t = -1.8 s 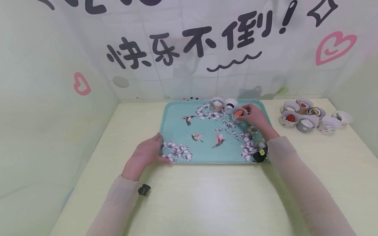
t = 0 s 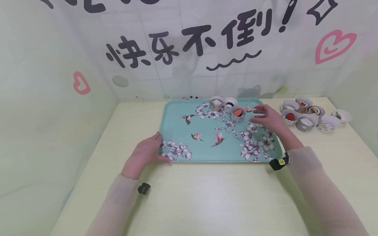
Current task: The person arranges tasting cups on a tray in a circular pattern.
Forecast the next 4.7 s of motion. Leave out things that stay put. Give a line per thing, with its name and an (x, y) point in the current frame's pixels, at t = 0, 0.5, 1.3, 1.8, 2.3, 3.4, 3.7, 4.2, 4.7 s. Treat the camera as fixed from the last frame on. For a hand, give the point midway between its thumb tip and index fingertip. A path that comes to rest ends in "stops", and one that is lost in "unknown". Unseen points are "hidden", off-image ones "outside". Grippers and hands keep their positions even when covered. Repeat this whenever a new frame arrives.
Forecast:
right hand: (246, 113) (254, 115) (263, 120) (269, 122) (277, 126) (296, 130) (305, 128) (307, 126) unknown

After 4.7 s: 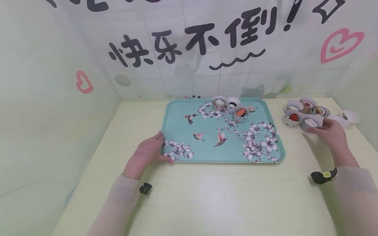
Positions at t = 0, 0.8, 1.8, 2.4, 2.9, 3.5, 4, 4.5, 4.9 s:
gray paper cup with white sushi: (312, 123) (311, 124) (311, 125) (305, 125) (296, 124) (283, 126) (269, 125) (257, 125) (251, 127)

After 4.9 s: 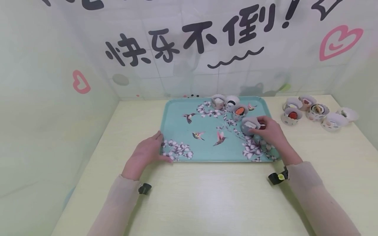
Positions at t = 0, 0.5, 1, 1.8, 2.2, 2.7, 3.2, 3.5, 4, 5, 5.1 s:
right hand: (247, 124) (245, 124) (243, 122) (254, 119) (267, 117) (282, 115) (293, 110) (293, 110) (289, 112) stops

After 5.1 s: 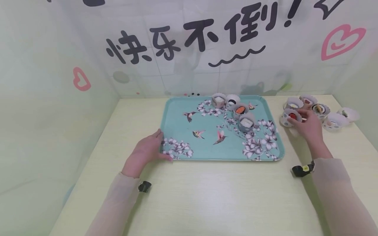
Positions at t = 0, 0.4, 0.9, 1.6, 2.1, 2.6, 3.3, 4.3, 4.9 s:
patterned paper cup with red sushi: (291, 118) (290, 118) (283, 123) (267, 129) (256, 133) (248, 137) (244, 136) stops
right hand: (288, 113) (287, 113) (279, 118) (262, 126) (251, 129) (243, 134) (242, 134) (258, 128) (286, 124)

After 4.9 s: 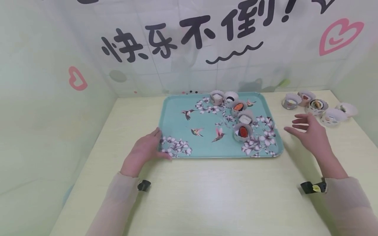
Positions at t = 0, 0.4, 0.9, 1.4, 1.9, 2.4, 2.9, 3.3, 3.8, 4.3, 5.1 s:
white patterned cup with sushi roll: (333, 117) (333, 117) (333, 117) (332, 117) (331, 118) (328, 121) (319, 121) (305, 122) (290, 124) (278, 127) (255, 132)
right hand: (284, 121) (304, 120) (325, 117) (329, 115) (328, 116) (322, 118) (316, 118) (302, 119) (284, 122) (273, 124) (250, 130)

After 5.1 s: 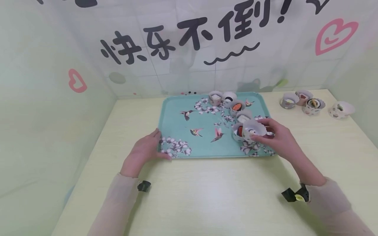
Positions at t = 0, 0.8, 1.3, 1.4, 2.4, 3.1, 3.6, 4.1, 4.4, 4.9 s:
white patterned cup with sushi roll: (253, 131) (233, 142) (230, 145) (230, 145) (229, 141) stops
right hand: (248, 129) (227, 141) (225, 145) (226, 145) (235, 138) (253, 134) (267, 129) (282, 123) (290, 117) (305, 110)

